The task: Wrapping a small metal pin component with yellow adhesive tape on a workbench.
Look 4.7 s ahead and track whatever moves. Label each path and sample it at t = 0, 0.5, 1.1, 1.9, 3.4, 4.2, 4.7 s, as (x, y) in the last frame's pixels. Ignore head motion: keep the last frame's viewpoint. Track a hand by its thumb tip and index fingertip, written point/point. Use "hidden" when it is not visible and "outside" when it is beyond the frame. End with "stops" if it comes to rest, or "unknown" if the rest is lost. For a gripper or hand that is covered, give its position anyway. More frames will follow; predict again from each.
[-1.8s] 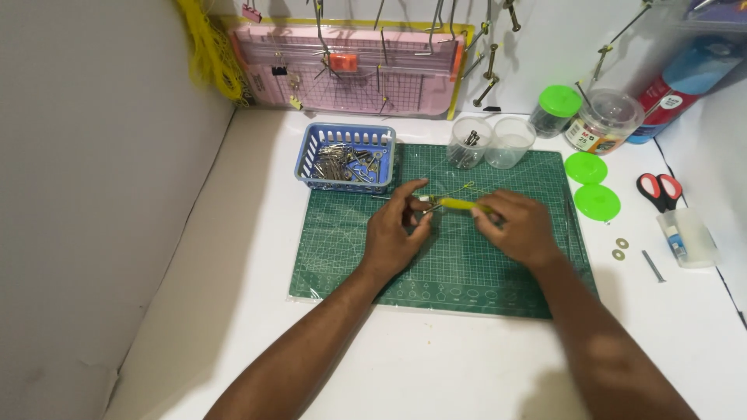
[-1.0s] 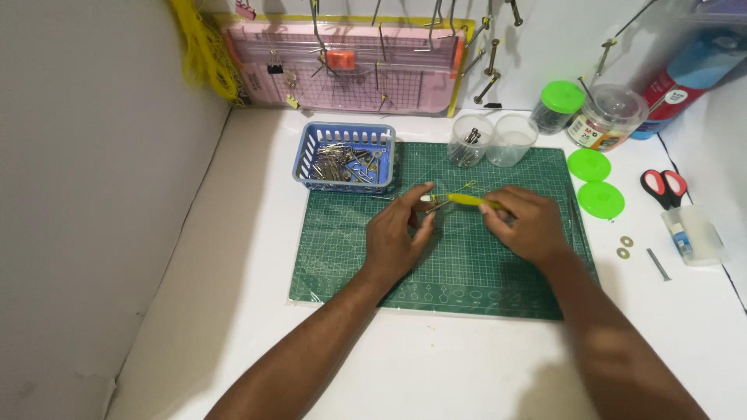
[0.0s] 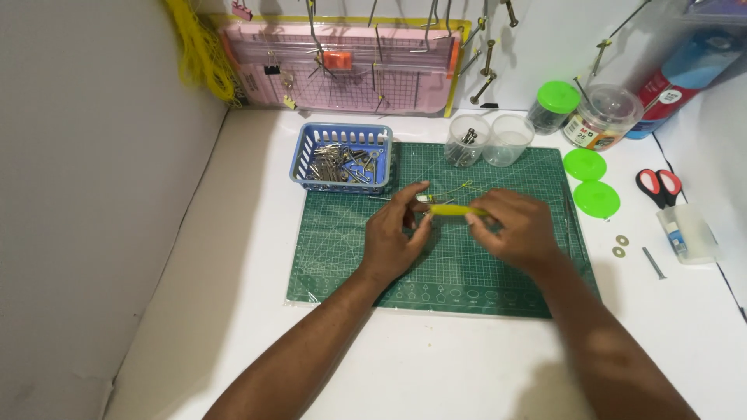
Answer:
yellow toothbrush: (460, 211) (465, 206) (480, 195) (475, 198) (476, 203) (481, 193) (493, 183)
thin metal bolt with nut: (439, 207) (434, 209) (433, 206) (438, 206) (441, 206) (453, 212) (460, 202)
left hand: (430, 220)/(424, 182) (430, 218)/(422, 182) (423, 211)/(420, 180) (421, 210)/(417, 175) (433, 218)/(432, 184) (446, 222)/(439, 187) (449, 216)/(447, 203)
right hand: (469, 216)/(472, 208) (472, 213)/(475, 206) (490, 204)/(492, 197) (482, 205)/(486, 198) (484, 209)/(488, 200) (470, 206)/(467, 203) (479, 196)/(476, 197)

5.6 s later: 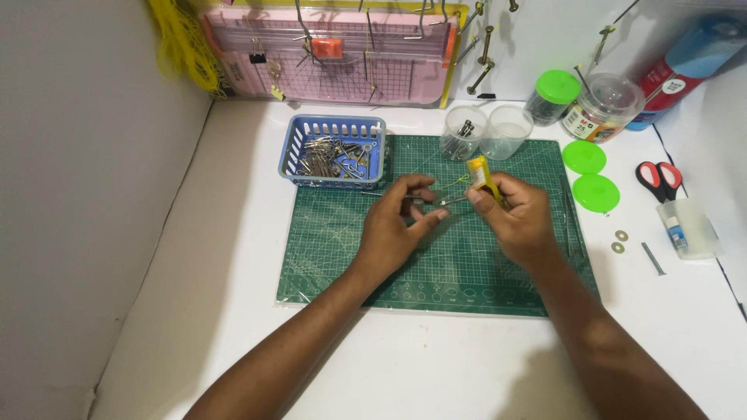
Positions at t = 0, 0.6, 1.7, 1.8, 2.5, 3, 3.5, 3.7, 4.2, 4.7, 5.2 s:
yellow toothbrush: (488, 182) (484, 184) (486, 185) (488, 185) (487, 190) (500, 190) (490, 190) (495, 194) (493, 194) (485, 201) (481, 205)
left hand: (446, 219)/(432, 181) (442, 211)/(431, 178) (449, 214)/(431, 175) (448, 216)/(429, 177) (440, 204)/(436, 190) (441, 207)/(438, 194) (443, 212)/(441, 198) (443, 213)/(439, 199) (442, 211)/(438, 197) (442, 213)/(440, 199) (444, 216)/(445, 201)
right hand: (473, 194)/(472, 197) (470, 196)/(470, 196) (471, 195)/(471, 199) (472, 195)/(472, 199) (465, 205)/(465, 186) (466, 205)/(466, 196) (473, 198)/(467, 209) (473, 195)/(465, 186) (466, 205)/(466, 196) (463, 204)/(467, 211) (460, 209)/(465, 218)

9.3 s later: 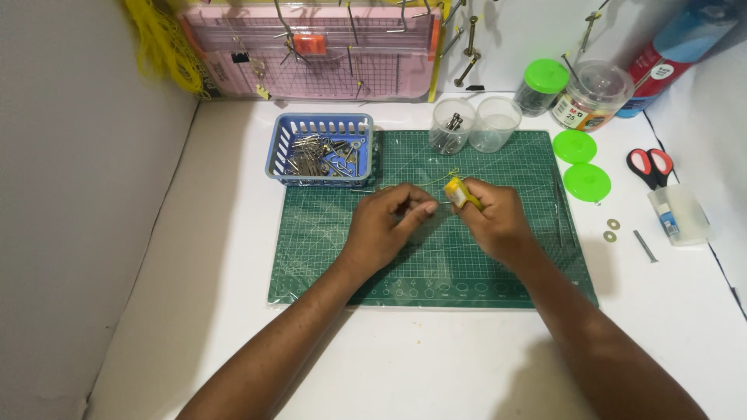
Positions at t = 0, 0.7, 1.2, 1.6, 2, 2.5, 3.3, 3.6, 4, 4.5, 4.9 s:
yellow toothbrush: (466, 196) (467, 197) (468, 202) (467, 202) (467, 201) (466, 193) (464, 197) (478, 194) (471, 195) (486, 195) (481, 193)
left hand: (432, 212)/(430, 203) (442, 223)/(434, 184) (438, 219)/(432, 207) (437, 216)/(434, 200) stops

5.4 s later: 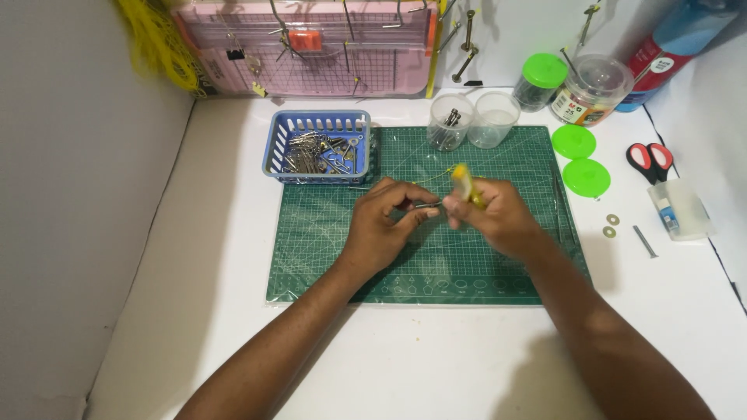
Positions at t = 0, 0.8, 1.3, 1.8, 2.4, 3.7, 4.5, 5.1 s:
yellow toothbrush: (469, 189) (478, 183) (467, 190) (473, 187) (475, 186) (454, 189) (446, 193) (448, 192)
left hand: (436, 215)/(434, 201) (442, 217)/(432, 179) (419, 197)/(421, 202) (439, 225)/(431, 184) (431, 207)/(425, 199) (433, 213)/(424, 190) (425, 204)/(423, 201) (427, 207)/(423, 199)

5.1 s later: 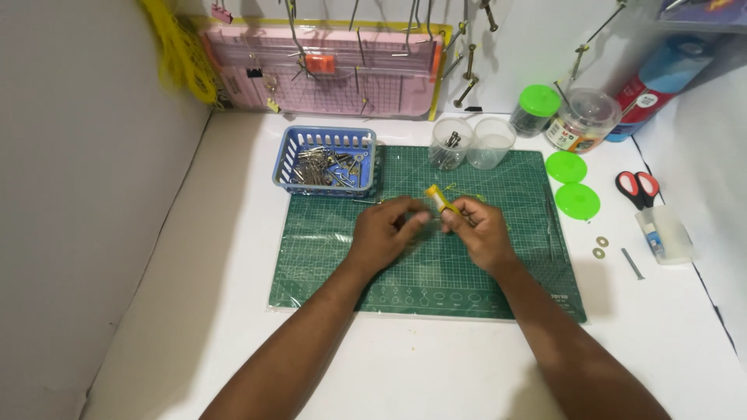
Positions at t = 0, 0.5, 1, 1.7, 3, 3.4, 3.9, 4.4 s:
yellow toothbrush: (448, 205) (461, 200) (515, 194) (518, 212) stops
thin metal bolt with nut: (432, 212) (426, 212) (434, 209) (435, 208) (436, 225) stops
left hand: (428, 219)/(424, 211) (423, 213)/(423, 206) (427, 215)/(425, 205) (428, 215)/(427, 204) (426, 223)/(408, 187) (429, 227)/(420, 207) (438, 237)/(430, 204) (418, 207)/(400, 178)
right hand: (446, 215)/(444, 220) (457, 210)/(457, 198) (505, 195)/(511, 188) (522, 185)/(523, 183) (448, 218)/(454, 242) stops

